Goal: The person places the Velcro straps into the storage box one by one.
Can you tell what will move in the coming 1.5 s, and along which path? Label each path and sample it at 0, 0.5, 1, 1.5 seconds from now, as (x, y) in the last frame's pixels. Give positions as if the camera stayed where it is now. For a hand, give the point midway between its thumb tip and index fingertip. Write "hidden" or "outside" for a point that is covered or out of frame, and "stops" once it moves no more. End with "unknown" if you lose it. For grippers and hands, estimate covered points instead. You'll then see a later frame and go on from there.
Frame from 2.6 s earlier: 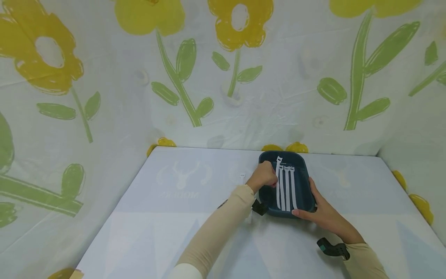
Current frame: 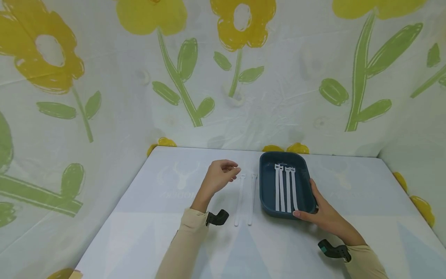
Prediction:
left hand: (238, 168) (234, 177) (234, 181) (235, 189)

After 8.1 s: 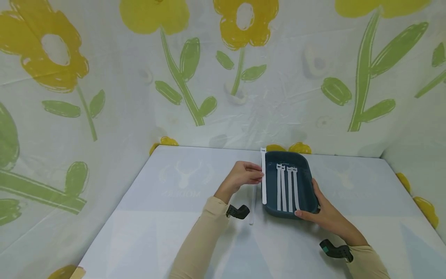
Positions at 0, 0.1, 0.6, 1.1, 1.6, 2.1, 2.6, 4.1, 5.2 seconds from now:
white Velcro strap: (263, 176) (266, 177) (271, 178) (273, 178) (274, 178) (274, 179) (275, 180) (277, 187) (281, 185)
left hand: (263, 173) (264, 173) (269, 176) (271, 175) (272, 175) (273, 176) (273, 177) (277, 188) (281, 188)

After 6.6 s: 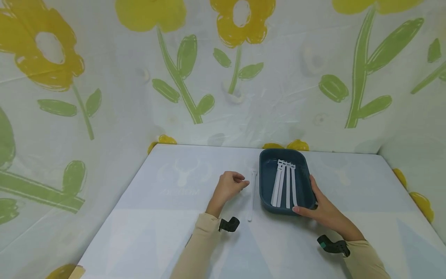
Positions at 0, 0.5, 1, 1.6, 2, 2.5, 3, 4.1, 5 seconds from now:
white Velcro strap: (252, 196) (252, 196) (252, 196) (251, 196) (251, 196) (250, 196) (249, 195) (245, 189) (254, 173)
left hand: (246, 182) (245, 189) (247, 192) (247, 197) (245, 197) (247, 199) (247, 197) (243, 186) (253, 171)

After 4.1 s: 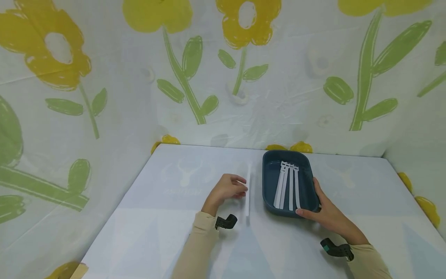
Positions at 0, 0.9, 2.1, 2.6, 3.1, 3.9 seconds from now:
white Velcro strap: (248, 190) (258, 174) (271, 172) (273, 173) (273, 173) (271, 184)
left hand: (246, 187) (256, 172) (270, 172) stops

